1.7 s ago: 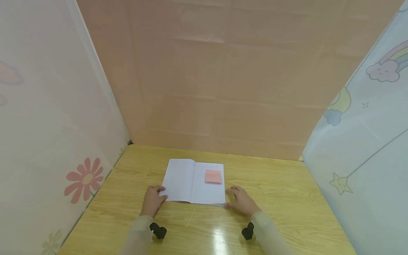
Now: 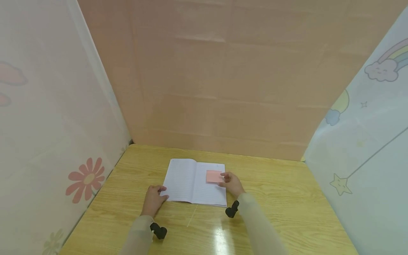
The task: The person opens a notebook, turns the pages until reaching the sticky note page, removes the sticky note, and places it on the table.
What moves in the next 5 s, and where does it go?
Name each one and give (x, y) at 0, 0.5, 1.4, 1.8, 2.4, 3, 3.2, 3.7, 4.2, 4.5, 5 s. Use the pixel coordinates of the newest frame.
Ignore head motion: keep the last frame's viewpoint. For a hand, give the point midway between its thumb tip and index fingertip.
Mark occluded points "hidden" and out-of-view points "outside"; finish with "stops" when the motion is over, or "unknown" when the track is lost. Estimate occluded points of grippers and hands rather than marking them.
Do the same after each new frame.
pink sticky note: (214, 176) (214, 176) (214, 174) (214, 173) (216, 174) (225, 167) (232, 166) (239, 177) (238, 180) stops
right hand: (222, 181) (222, 183) (223, 181) (224, 181) (227, 181) (235, 175) (242, 175) (248, 184) (248, 187) (248, 188) (245, 190)

